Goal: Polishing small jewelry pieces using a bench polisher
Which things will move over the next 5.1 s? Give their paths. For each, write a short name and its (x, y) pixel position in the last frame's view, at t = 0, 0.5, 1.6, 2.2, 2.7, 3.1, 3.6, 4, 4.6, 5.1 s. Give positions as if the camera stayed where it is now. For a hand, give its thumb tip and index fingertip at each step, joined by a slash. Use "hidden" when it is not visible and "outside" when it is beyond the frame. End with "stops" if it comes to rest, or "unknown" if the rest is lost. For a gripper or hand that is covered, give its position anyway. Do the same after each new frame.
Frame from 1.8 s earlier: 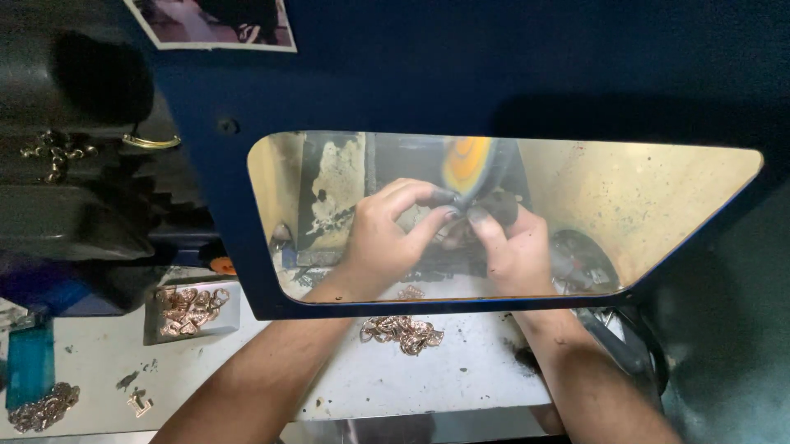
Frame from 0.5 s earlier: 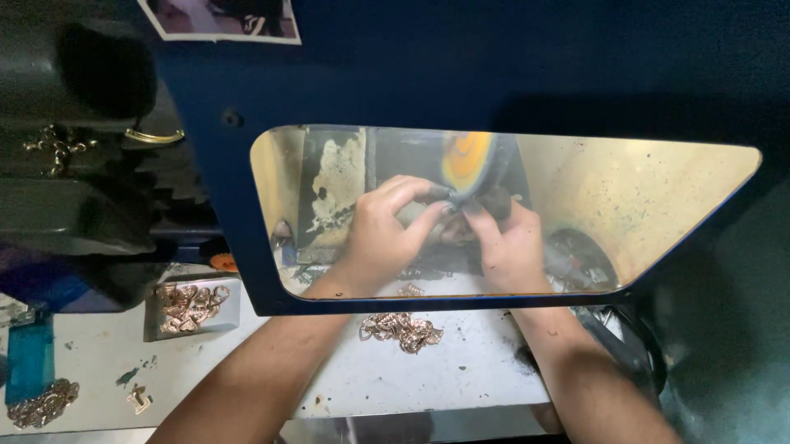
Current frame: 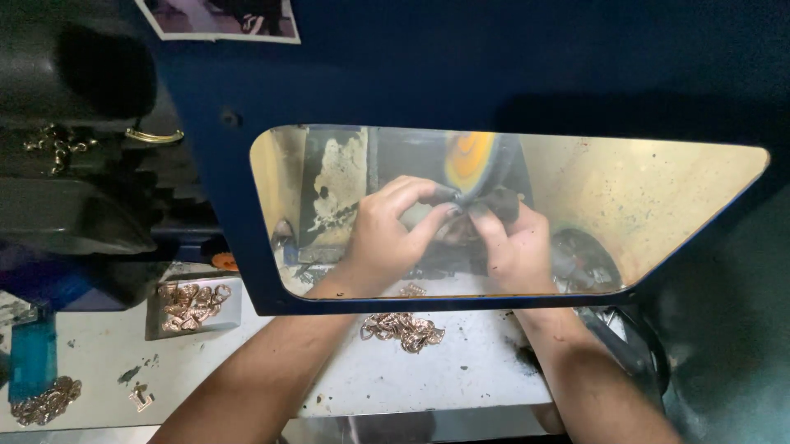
right hand: (464, 204)/(460, 222) (461, 201)/(458, 222) (465, 205)/(463, 218) (457, 206)/(457, 221) (457, 207)/(456, 221) (458, 204)/(455, 221) (465, 206)/(466, 218) (457, 204)/(460, 213) (473, 197)/(465, 213) (473, 205)/(470, 201)

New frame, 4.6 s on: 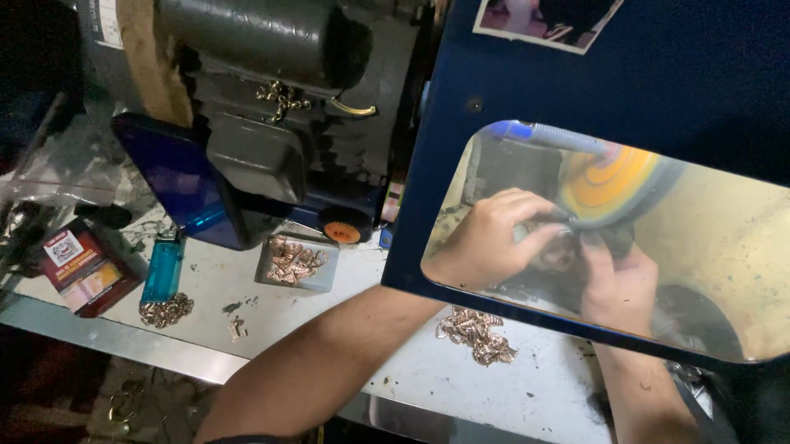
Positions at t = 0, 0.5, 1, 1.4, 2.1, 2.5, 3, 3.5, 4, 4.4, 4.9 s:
dark tapered ring mandrel: (606, 238) (607, 238) (607, 244) (596, 236) (598, 237) (613, 264) (592, 248) (589, 244) (579, 254) (576, 249) (573, 256)
small metal ring: (574, 223) (575, 224) (580, 229) (567, 221) (570, 224) (594, 257) (572, 240) (566, 237) (562, 235) (559, 231) (560, 244)
left hand: (563, 232)/(561, 217) (563, 230)/(562, 216) (568, 230)/(561, 217) (562, 226)/(557, 216) (564, 225)/(558, 214) (578, 261)/(579, 243) (565, 271)/(566, 238) (553, 244)/(562, 230) (563, 238)/(564, 225) (554, 232)/(559, 223) (556, 227)/(572, 223)
right hand: (585, 230)/(568, 244) (582, 237)/(575, 232) (563, 243)/(562, 240) (569, 231)/(560, 246) (565, 236)/(559, 243) (571, 269)/(581, 260) (556, 244)/(556, 246) (560, 241)/(555, 244) (521, 250)/(553, 246) (542, 249)/(545, 247) (550, 261)/(543, 256)

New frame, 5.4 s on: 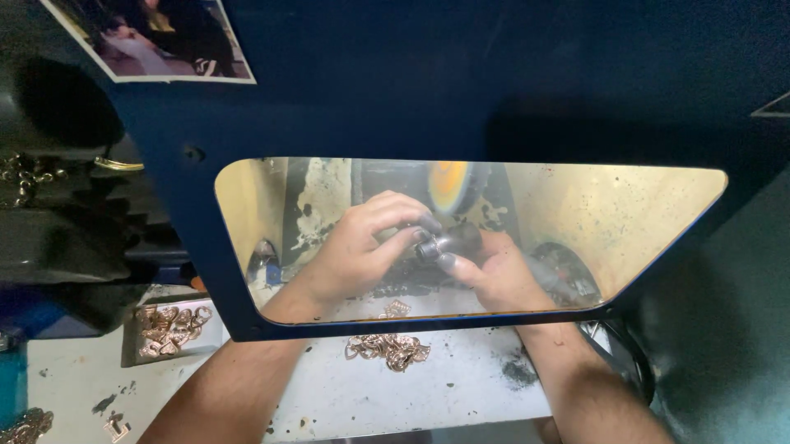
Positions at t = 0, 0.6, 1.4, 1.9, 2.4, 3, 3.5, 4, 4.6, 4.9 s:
dark tapered ring mandrel: (453, 243) (469, 222) (464, 218) (464, 221) (471, 225) (475, 235) (449, 251) (447, 246) (467, 225) (467, 221)
small metal ring: (438, 243) (444, 219) (436, 212) (437, 213) (441, 215) (457, 233) (438, 246) (429, 238) (450, 222) (440, 212)
left hand: (421, 226)/(439, 226) (433, 222)/(432, 212) (429, 211)/(427, 210) (427, 212)/(426, 211) (432, 218)/(430, 214) (434, 241)/(432, 226) (420, 235)/(433, 224) (414, 221)/(427, 214) (430, 228)/(430, 210) (427, 216)/(425, 204)
right hand: (439, 255)/(431, 251) (448, 226)/(439, 221) (445, 220)/(439, 223) (444, 227)/(444, 227) (449, 227)/(447, 231) (458, 239)/(454, 242) (472, 250)/(464, 245) (420, 268)/(420, 258) (441, 236)/(440, 228) (450, 224)/(446, 226)

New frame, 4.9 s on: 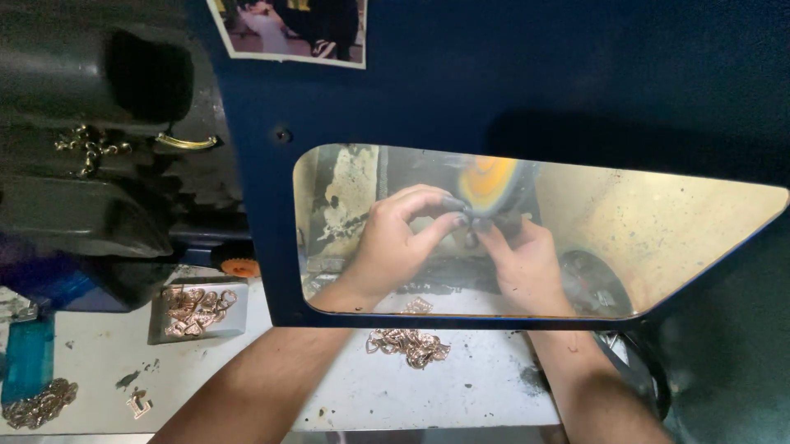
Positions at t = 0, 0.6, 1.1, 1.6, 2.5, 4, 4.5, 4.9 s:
dark tapered ring mandrel: (497, 224) (497, 225) (496, 223) (497, 225) (498, 224) (490, 253) (500, 227) (499, 225)
small metal ring: (470, 215) (471, 217) (468, 212) (468, 216) (470, 215) (472, 246) (475, 221) (473, 219)
left hand: (460, 217)/(459, 205) (460, 212)/(461, 202) (460, 212)/(456, 202) (464, 217)/(461, 206) (462, 215)/(459, 204) (454, 233)/(462, 221) (463, 226)/(464, 211) (463, 222)/(462, 210)
right hand: (477, 227)/(472, 228) (472, 227)/(472, 233) (468, 222)/(468, 231) (471, 230)/(474, 239) (475, 230)/(476, 234) (466, 266)/(459, 254) (477, 230)/(477, 230) (477, 226)/(476, 227)

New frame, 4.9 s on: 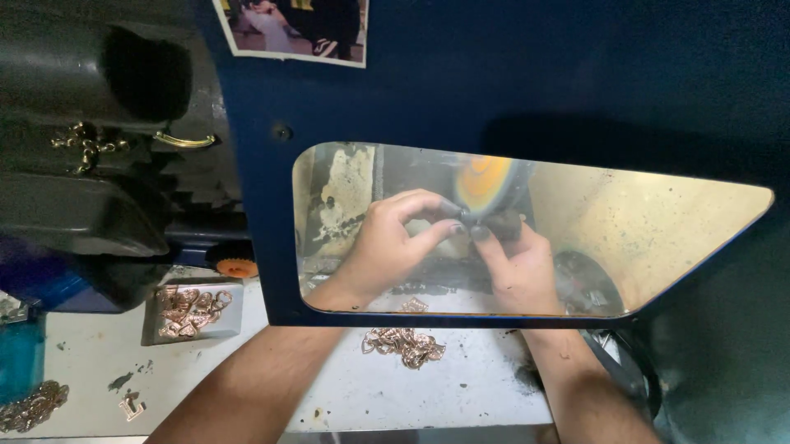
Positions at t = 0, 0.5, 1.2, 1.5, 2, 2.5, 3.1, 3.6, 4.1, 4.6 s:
dark tapered ring mandrel: (495, 224) (497, 226) (496, 223) (493, 224) (483, 244) (480, 240) (479, 239) (490, 243) (499, 230) (498, 225)
small metal ring: (469, 218) (470, 219) (468, 217) (466, 217) (473, 237) (468, 235) (467, 233) (477, 244) (480, 228) (471, 219)
left hand: (460, 221)/(459, 210) (462, 220)/(460, 209) (463, 219)/(459, 209) (458, 218)/(455, 207) (461, 242)/(471, 221) (460, 232)/(464, 215) (457, 223)/(462, 223) (450, 228)/(458, 217) (463, 236)/(462, 217) (462, 221)/(461, 208)
right hand: (474, 226)/(473, 227) (470, 231)/(471, 228) (480, 224)/(477, 231) (472, 229)/(470, 231) (485, 235)/(467, 252) (455, 250)/(455, 242) (458, 264)/(449, 245) (463, 257)/(460, 249) (467, 238)/(468, 227) (470, 225)/(470, 226)

